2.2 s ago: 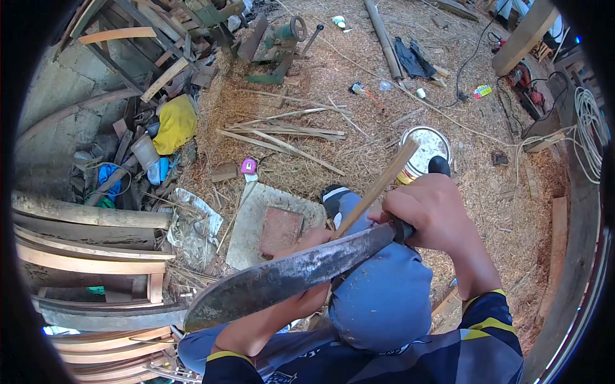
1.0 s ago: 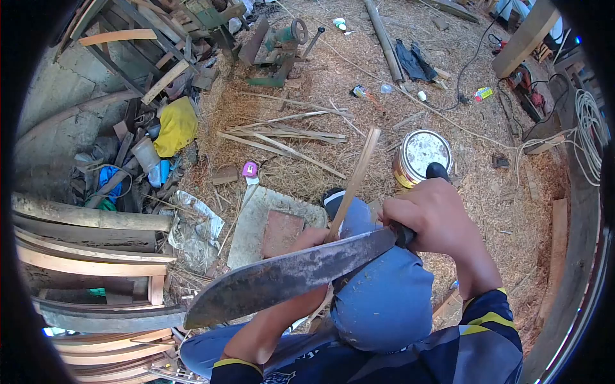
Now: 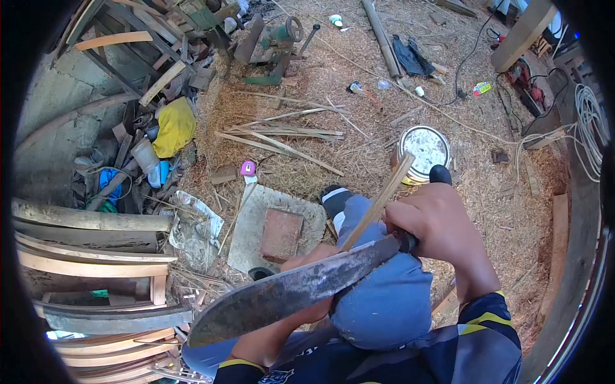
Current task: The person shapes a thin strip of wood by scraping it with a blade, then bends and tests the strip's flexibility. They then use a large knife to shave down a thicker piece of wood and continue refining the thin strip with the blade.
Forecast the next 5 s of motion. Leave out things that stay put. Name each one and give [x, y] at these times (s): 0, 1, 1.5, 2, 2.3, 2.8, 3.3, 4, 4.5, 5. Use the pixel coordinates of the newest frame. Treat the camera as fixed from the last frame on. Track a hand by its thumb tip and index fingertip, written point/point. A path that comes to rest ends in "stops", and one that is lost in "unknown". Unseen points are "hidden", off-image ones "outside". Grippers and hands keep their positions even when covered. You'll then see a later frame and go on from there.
large machete with black handle: [309, 280] [305, 260] [308, 260] [318, 274] [319, 279] [316, 256] [311, 261] [312, 269] [319, 280] [321, 270]
flat wooden strip: [348, 245] [345, 218] [348, 220] [350, 235] [349, 245] [358, 217] [353, 223] [350, 229] [351, 244] [356, 242]
left hand: [344, 273]/[347, 256] [338, 242]/[347, 232] [338, 254]/[347, 244] [346, 260]/[345, 247] [340, 275]/[347, 263] [347, 244]/[349, 240] [355, 238]/[355, 232] [350, 247]/[354, 238] [353, 265]/[348, 248] [335, 268]/[348, 261]
right hand: [397, 233]/[399, 223] [403, 230]/[395, 214] [404, 229]/[400, 214] [403, 228]/[403, 214] [405, 229]/[410, 222] [411, 240]/[401, 221] [405, 234]/[398, 215] [398, 230]/[398, 214] [401, 227]/[405, 218] [411, 228]/[417, 223]

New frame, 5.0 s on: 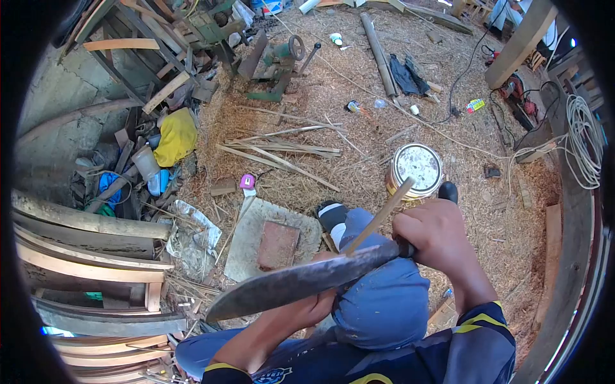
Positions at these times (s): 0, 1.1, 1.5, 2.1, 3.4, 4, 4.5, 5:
large machete with black handle: [319, 275] [307, 271] [314, 288] [317, 257] [310, 285] [285, 173] [275, 215] [281, 215]
flat wooden strip: [351, 250] [348, 238] [349, 255] [354, 225] [348, 253] [169, 209] [175, 221] [157, 220]
left hand: [332, 273]/[343, 267] [332, 265]/[335, 252] [340, 277]/[342, 265] [347, 247]/[349, 239] [345, 279]/[349, 264] [168, 221]/[170, 221] [177, 226]/[178, 228] [173, 200]/[173, 198]
right hand: [400, 238]/[406, 232] [389, 242]/[384, 228] [393, 240]/[400, 234] [401, 251]/[394, 235] [394, 249]/[396, 240] [329, 206]/[336, 191] [300, 217]/[297, 207] [182, 190]/[185, 168]

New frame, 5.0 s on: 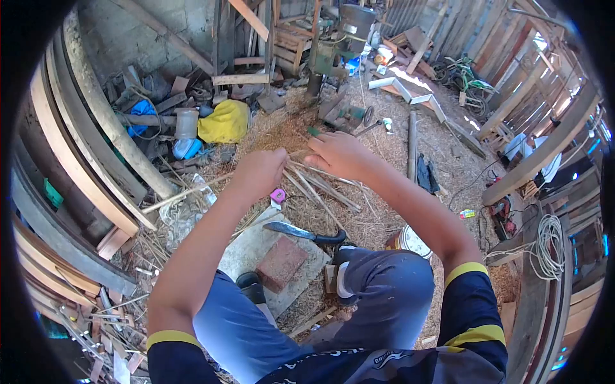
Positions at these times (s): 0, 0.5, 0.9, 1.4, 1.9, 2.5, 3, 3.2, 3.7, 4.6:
large machete with black handle: [306, 234] [306, 234] [306, 234] [306, 234] [304, 231] [339, 207] [392, 209] [392, 241] [386, 237] [390, 253]
flat wooden strip: [252, 168] [249, 162] [265, 158] [276, 183] [284, 197] [304, 195] [377, 220] [355, 282] [362, 281] hidden
left hand: [284, 163]/[279, 162] [286, 148]/[278, 151] [286, 158]/[277, 160] [284, 180]/[280, 181] [287, 199]/[281, 202] [307, 198]/[304, 202] [377, 222]/[377, 229] [384, 230]/[385, 235] [385, 228]/[386, 236] [385, 255]/[383, 250]
right hand: [308, 160]/[315, 148] [305, 142]/[322, 144] [319, 146]/[325, 151] [325, 207]/[322, 199] [323, 242]/[320, 232] [359, 232]/[365, 226] [418, 246]/[424, 237] [424, 254]/[431, 240] [419, 256]/[424, 243] [422, 244]/[430, 247]

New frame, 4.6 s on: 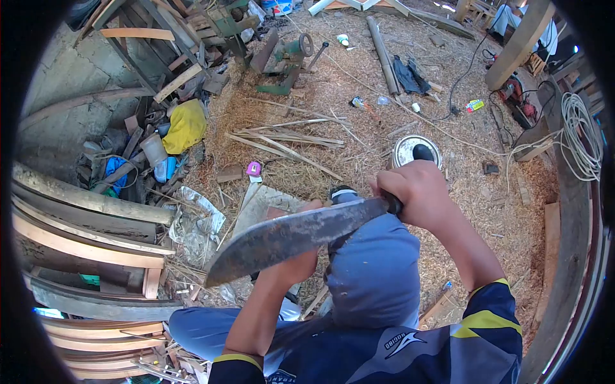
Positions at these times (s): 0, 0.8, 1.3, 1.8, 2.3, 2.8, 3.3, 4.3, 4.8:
large machete with black handle: [312, 228] [318, 210] [304, 223] [305, 224] [304, 236] [306, 215] [294, 228] [308, 245] [313, 216]
flat wooden strip: hidden hidden hidden hidden [322, 212] [321, 206] [320, 201] [330, 215] [332, 204]
left hand: [322, 224]/[324, 215] [319, 199]/[326, 200] [328, 207]/[334, 199] [334, 207]/[330, 202] [318, 232]/[312, 232] [314, 205]/[315, 201] [323, 216]/[318, 208] [335, 224]/[327, 215] [310, 210]/[310, 202]
right hand: [376, 191]/[390, 193] [392, 202]/[389, 191] [379, 200]/[376, 189] [378, 197]/[375, 185] [376, 197]/[382, 195] [379, 210]/[378, 196] [367, 195]/[367, 185] [377, 199]/[383, 189] [389, 196]/[389, 188]

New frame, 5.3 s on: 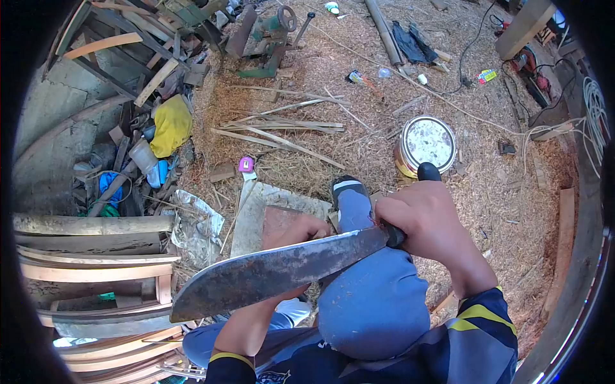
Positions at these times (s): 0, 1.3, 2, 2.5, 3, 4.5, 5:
large machete with black handle: [293, 266] [329, 222] [283, 268] [286, 274] [287, 280] [288, 278] [338, 154]
flat wooden strip: [327, 233] hidden [315, 235] [321, 240] [320, 245] [317, 243] [169, 284]
left hand: [329, 242]/[323, 240] [263, 291]/[269, 292] [325, 237]/[317, 236] [334, 260]/[320, 246] [328, 251]/[319, 250] [325, 243]/[318, 246] [158, 293]/[180, 284]
right hand: [388, 227]/[389, 217] [412, 218]/[416, 212] [374, 225]/[377, 216] [377, 229]/[377, 219] [375, 230]/[376, 222] [373, 227]/[374, 221] [395, 201]/[403, 188]

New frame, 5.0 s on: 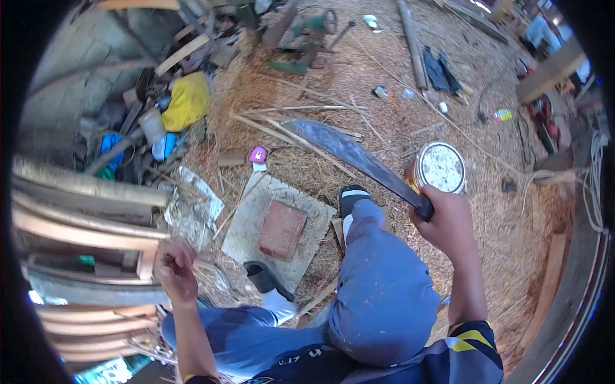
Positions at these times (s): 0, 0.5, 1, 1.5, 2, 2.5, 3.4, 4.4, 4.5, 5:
large machete with black handle: [363, 161] [289, 197] [274, 202] [267, 204] [267, 204] [267, 204] [267, 204] [285, 194] [284, 196] [294, 211]
flat wooden strip: [171, 261] [133, 240] [143, 244] [155, 268] [157, 281] [154, 309] [150, 285] [154, 277] [152, 286] [172, 313]
thin pale wooden stick: [239, 204] [239, 204] [239, 204] [235, 212] [227, 221] [202, 246] hidden hidden hidden hidden
left hand: [159, 270]/[181, 263] [112, 273]/[136, 268] [121, 254]/[139, 255] [138, 277]/[151, 275] [139, 297]/[151, 290] [142, 321]/[142, 317] [147, 287]/[145, 285] [147, 273]/[141, 269] [140, 278]/[135, 275] [145, 293]/[144, 288]
right hand: [414, 215]/[423, 204] [308, 206]/[310, 197] [292, 200]/[286, 194] [250, 185]/[247, 182] [232, 190]/[230, 189] [211, 255]/[212, 252] [230, 211]/[230, 208] [306, 208]/[305, 193] [298, 213]/[303, 197] [308, 258]/[310, 258]

